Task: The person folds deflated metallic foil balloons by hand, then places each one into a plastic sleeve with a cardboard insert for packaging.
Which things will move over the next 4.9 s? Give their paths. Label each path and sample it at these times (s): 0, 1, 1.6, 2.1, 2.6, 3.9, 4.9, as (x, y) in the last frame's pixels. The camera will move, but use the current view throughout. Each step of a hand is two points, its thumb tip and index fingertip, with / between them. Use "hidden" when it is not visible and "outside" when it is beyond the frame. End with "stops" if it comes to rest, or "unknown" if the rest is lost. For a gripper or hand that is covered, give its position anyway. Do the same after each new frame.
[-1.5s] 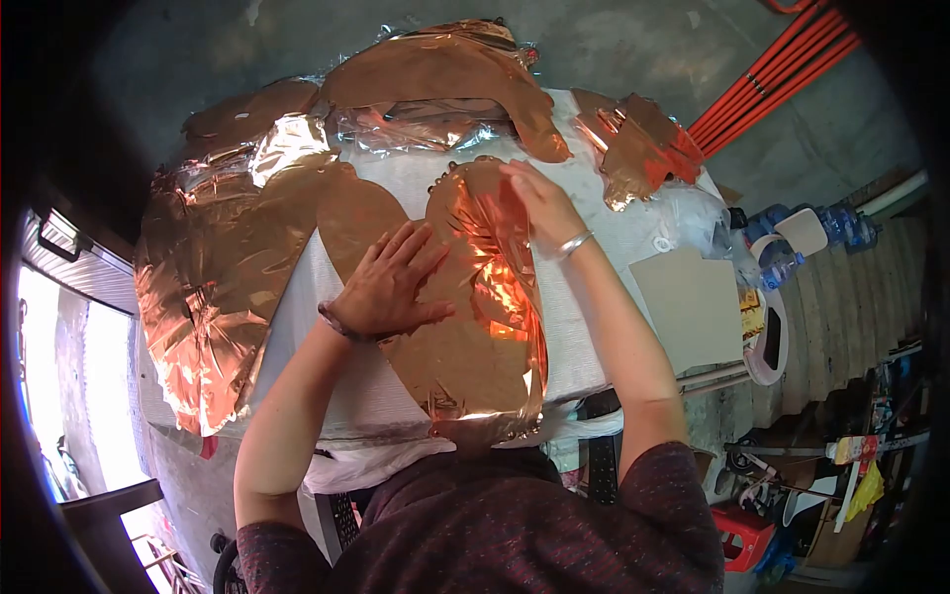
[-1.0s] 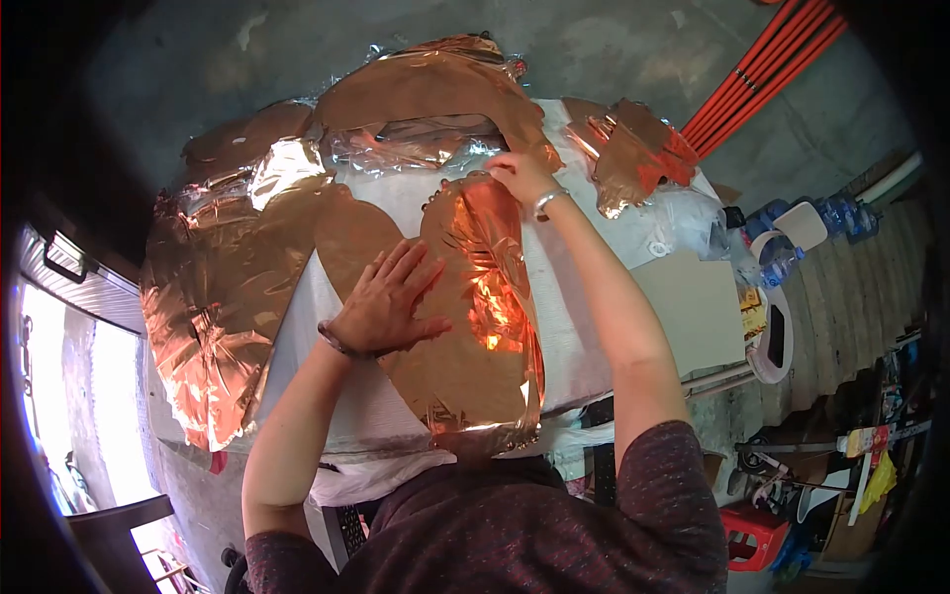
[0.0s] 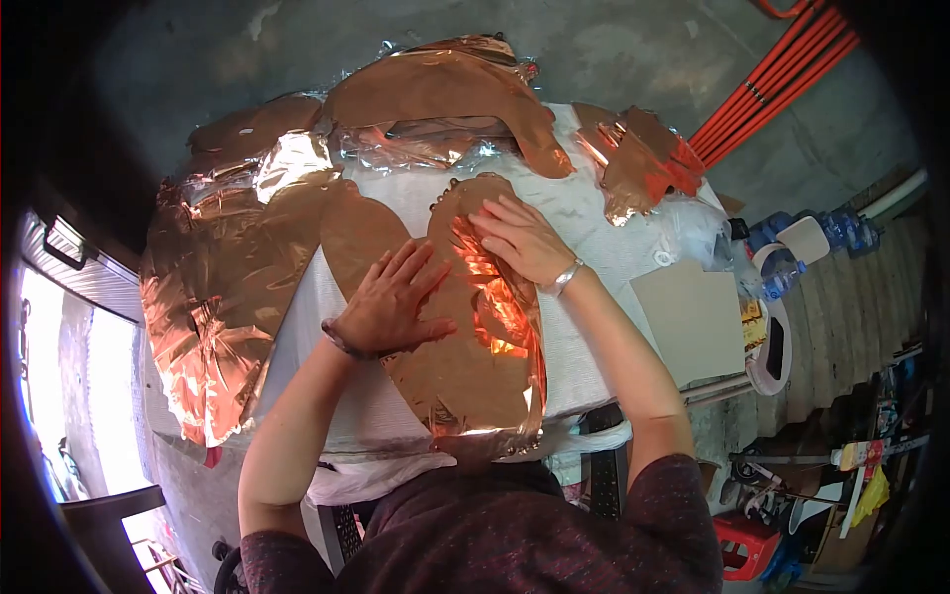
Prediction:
left hand: (450, 328)/(446, 261) (450, 328)/(447, 262) (446, 328)/(450, 260) (441, 319)/(447, 253) (519, 345)/(533, 333) (489, 277)/(483, 235) (487, 285)/(482, 239)
right hand: (489, 239)/(477, 218) (484, 225)/(469, 205) (466, 214)/(457, 181) (464, 214)/(455, 180) (464, 214)/(456, 179) (468, 211)/(457, 180) (517, 290)/(512, 246)

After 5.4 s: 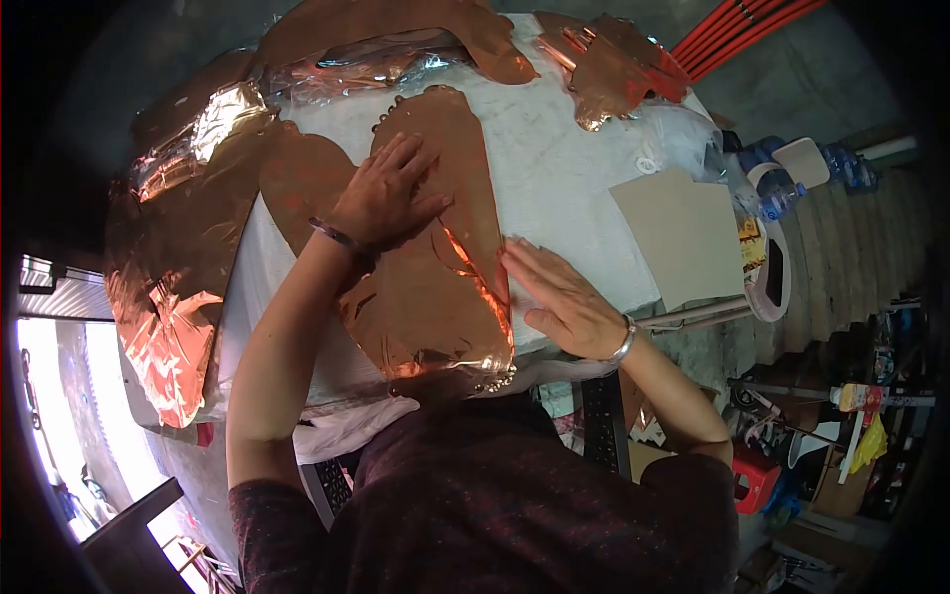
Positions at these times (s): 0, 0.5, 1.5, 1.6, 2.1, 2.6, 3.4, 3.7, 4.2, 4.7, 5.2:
rose gold foil balloon: (425, 252) (423, 252) (425, 250) (425, 252) (427, 252) (426, 253) (406, 255) (403, 268) (402, 265) (399, 265) (409, 255)
left hand: (436, 200)/(431, 145) (461, 204)/(464, 149) (479, 221)/(488, 178) (476, 220)/(488, 180) (477, 219)/(492, 187) (480, 215)/(492, 183) (370, 318)/(365, 308) (377, 381)/(375, 356) (403, 390)/(400, 350) (370, 402)/(351, 361) (351, 258)/(327, 211)
right hand: (519, 327)/(502, 259) (511, 334)/(500, 265) (515, 343)/(505, 278) (511, 319)/(499, 256) (501, 301)/(485, 236) (527, 415)/(495, 346) (496, 271)/(480, 225) (497, 272)/(481, 229) (499, 272)/(481, 228) (495, 279)/(475, 238) (498, 280)/(477, 238)

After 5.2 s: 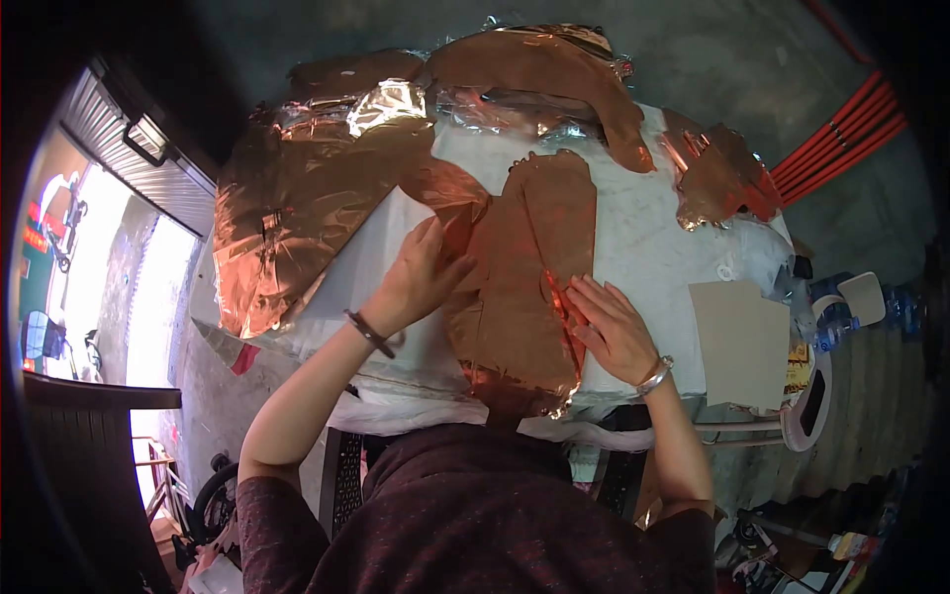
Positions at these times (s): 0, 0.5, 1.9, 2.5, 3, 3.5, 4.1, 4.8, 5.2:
rose gold foil balloon: (517, 282) (540, 282) (534, 287) (532, 287) (535, 277) stops
left hand: (470, 266)/(463, 220) (513, 285)/(535, 230) (474, 335)/(481, 308) (470, 284)/(487, 246) (491, 256)/(499, 217) (503, 243)/(506, 203) (510, 248)/(513, 209) (508, 252)/(510, 207) (515, 268)/(515, 211)
right hand: (579, 329)/(574, 290) (579, 330)/(574, 291) (517, 200)/(511, 170) (552, 184)/(546, 152) unknown

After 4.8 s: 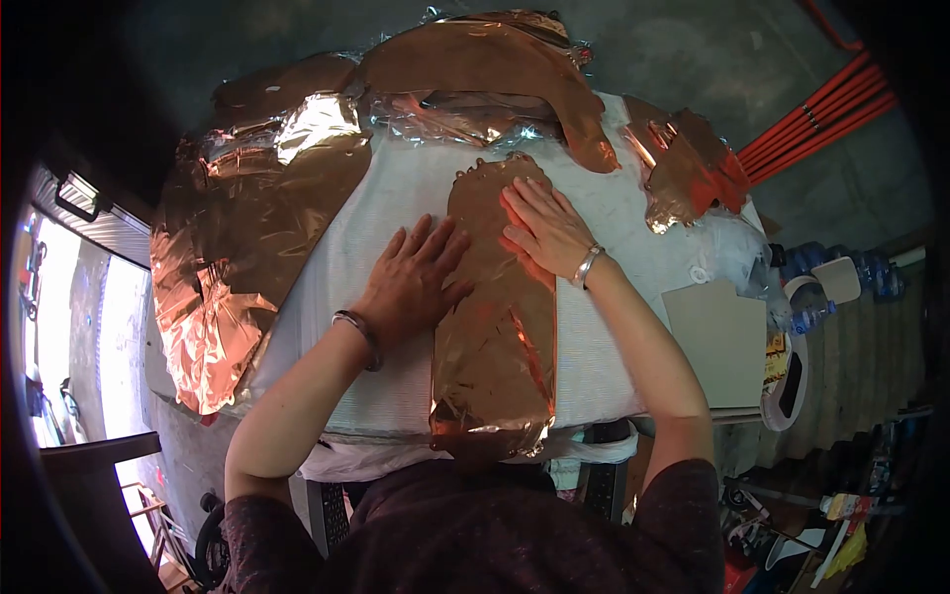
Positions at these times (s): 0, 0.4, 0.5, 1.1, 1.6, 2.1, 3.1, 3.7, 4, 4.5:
left hand: (464, 285)/(462, 233) (474, 304)/(469, 238) (476, 311)/(471, 239) (473, 321)/(475, 241) (456, 386)/(479, 326) (440, 443)/(460, 409) (481, 297)/(463, 223) (511, 289)/(490, 208) (511, 286)/(495, 214) (514, 290)/(497, 214)
right hand: (507, 231)/(509, 189) (509, 225)/(503, 183) (508, 221)/(501, 179) (472, 218)/(456, 179) (467, 224)/(455, 180) (466, 224)/(456, 180) (510, 255)/(500, 212) (511, 270)/(503, 217) (543, 367)/(522, 301) (552, 460)/(526, 423)

